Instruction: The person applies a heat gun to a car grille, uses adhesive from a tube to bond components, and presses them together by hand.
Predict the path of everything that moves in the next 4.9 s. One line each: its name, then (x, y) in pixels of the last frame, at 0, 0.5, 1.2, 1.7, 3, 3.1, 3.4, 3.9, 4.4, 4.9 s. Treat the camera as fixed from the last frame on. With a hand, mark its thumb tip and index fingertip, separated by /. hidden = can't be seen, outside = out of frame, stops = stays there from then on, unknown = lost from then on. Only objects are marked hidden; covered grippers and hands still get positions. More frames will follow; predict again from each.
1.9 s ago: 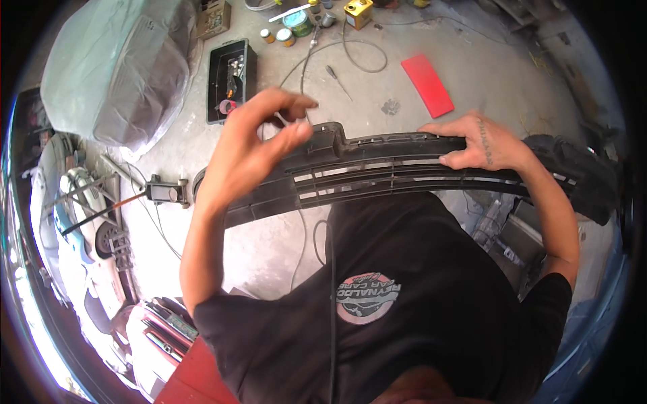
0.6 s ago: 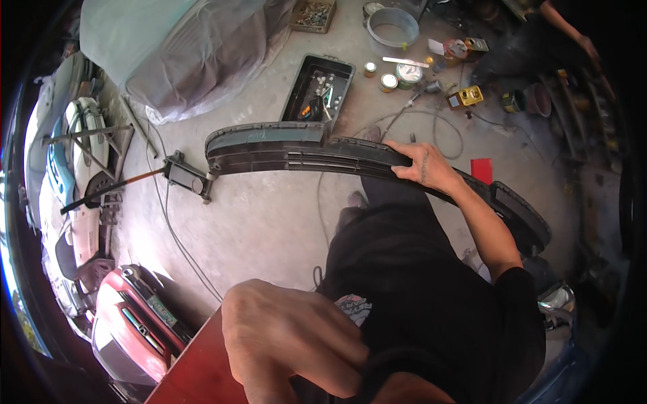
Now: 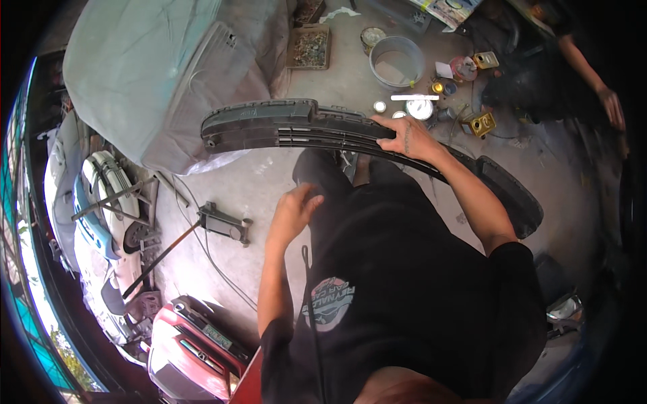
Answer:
black plastic car grille: (376, 137) (344, 63) outside outside outside outside outside stops
left hand: (319, 198)/(314, 190) (251, 51)/(247, 35) outside outside outside outside outside outside outside outside
right hand: (383, 145)/(374, 121) (344, 84)/(339, 56) (297, 3)/outside outside outside outside outside outside outside outside

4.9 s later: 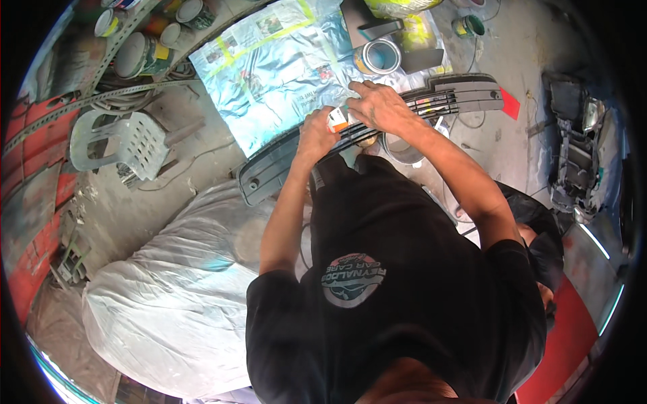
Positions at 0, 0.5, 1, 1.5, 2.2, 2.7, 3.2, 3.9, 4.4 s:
small orange and white glue box: (337, 120) (331, 111) (331, 102) (323, 75) (307, 67) stops
white glue bottle with nozzle: hidden hidden hidden (337, 70) (351, 105) (371, 141) (321, 142) (358, 138) (399, 165)
left hand: (337, 136)/(333, 113) (323, 120)/(324, 97) (324, 115)/(328, 91) (325, 84)/(319, 65) (357, 114)/(345, 93) (378, 144)/(375, 133) (331, 140)/(327, 128) (332, 143)/(320, 106) (312, 160)/(305, 139)
right hand: (357, 109)/(355, 104) (345, 110)/(343, 104) (348, 101)/(343, 94) (356, 74)/(354, 65) (367, 106)/(367, 100) (385, 142)/(381, 138) (343, 97)/(342, 94) (358, 148)/(355, 132) (396, 175)/(394, 160)

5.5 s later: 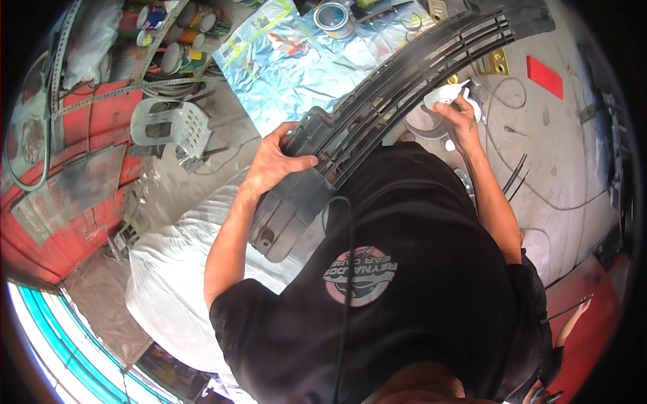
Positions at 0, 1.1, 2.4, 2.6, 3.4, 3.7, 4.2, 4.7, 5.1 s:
black plastic car grille: (389, 99) (389, 104) (386, 100) (385, 99) (385, 93) (387, 88) (385, 90) (377, 89) (377, 91)
white glue bottle with nozzle: (443, 96) (463, 79) (464, 75) (465, 75) (467, 69) (472, 67) stops
left hand: (316, 162)/(307, 127) (279, 134)/(287, 132) (276, 139)/(284, 135) (276, 138)/(283, 132) (278, 136)/(285, 130) (276, 132)/(284, 129) (274, 127)/(279, 130) (266, 134)/(272, 132) (268, 134)/(274, 134)
right hand: (438, 105)/(435, 92) (459, 91)/(450, 74) (460, 87)/(450, 68) (461, 87)/(452, 69) (461, 81)/(452, 60) (464, 79)/(456, 57) (465, 77)/(456, 56) stops

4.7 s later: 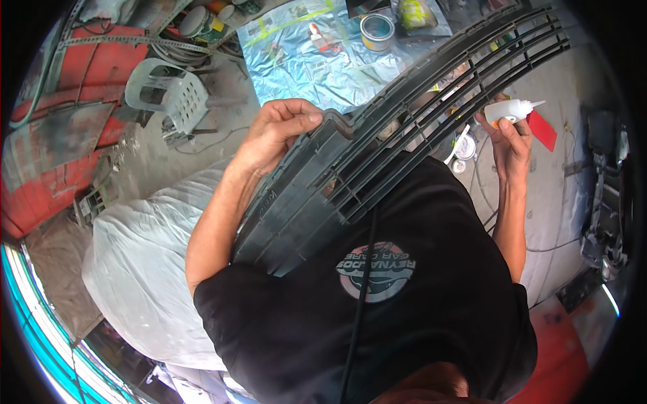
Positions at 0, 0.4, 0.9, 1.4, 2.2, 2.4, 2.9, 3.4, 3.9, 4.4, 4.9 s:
black plastic car grille: (427, 109) (424, 112) (425, 113) (422, 115) (408, 103) (401, 121) (388, 140) (378, 150) stops
white glue bottle with nozzle: (508, 111) (508, 112) (508, 113) (501, 115) (440, 118) (428, 133) (413, 150) (420, 153) (381, 128) (354, 135) (350, 139)
left hand: (317, 119)/(323, 120) (318, 120)/(322, 122) (318, 123)/(322, 124) (322, 124)/(324, 124) (312, 131)/(314, 133) (322, 146)/(323, 147) (321, 163)/(323, 164) (324, 159)/(325, 158) stops
right hand: (504, 120)/(497, 98) (503, 120)/(497, 98) (503, 122)/(497, 99) (494, 123)/(491, 101) (437, 123)/(431, 115) (424, 139)/(420, 132) (409, 155)/(408, 147) (416, 160)/(416, 152) (377, 141)/(374, 124) (363, 142)/(347, 132) (359, 147)/(344, 136)

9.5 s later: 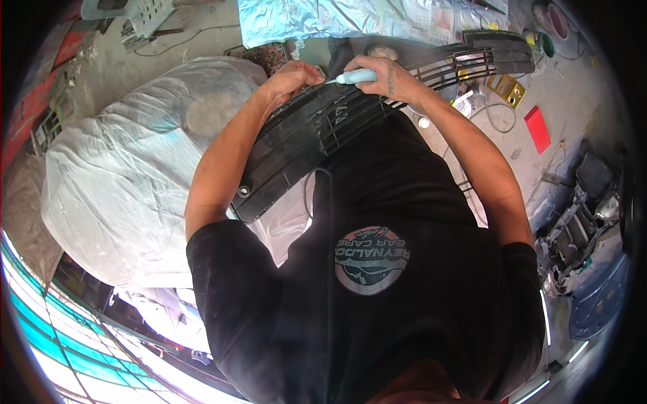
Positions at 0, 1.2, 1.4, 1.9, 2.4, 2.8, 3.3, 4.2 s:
black plastic car grille: (389, 87) (386, 82) (388, 79) (394, 75) (394, 77) (394, 75) (400, 72) (458, 73)
white glue bottle with nozzle: (356, 77) (427, 79) (437, 84) (452, 76) (421, 9) (413, 16) (417, 15) hidden
left hand: (322, 80)/(320, 80) (313, 80)/(313, 79) (312, 81)/(312, 80) (313, 78)/(314, 76) (314, 88)/(312, 86) (310, 87)/(308, 86) (307, 81)/(307, 80) (344, 76)/(343, 75)
right hand: (361, 85)/(350, 71) (421, 86)/(417, 67) (430, 91)/(431, 76) (444, 81)/(446, 65) (420, 18)/(418, 4) (417, 25)/(413, 7) (457, 60)/(471, 53) (520, 73)/(518, 62)

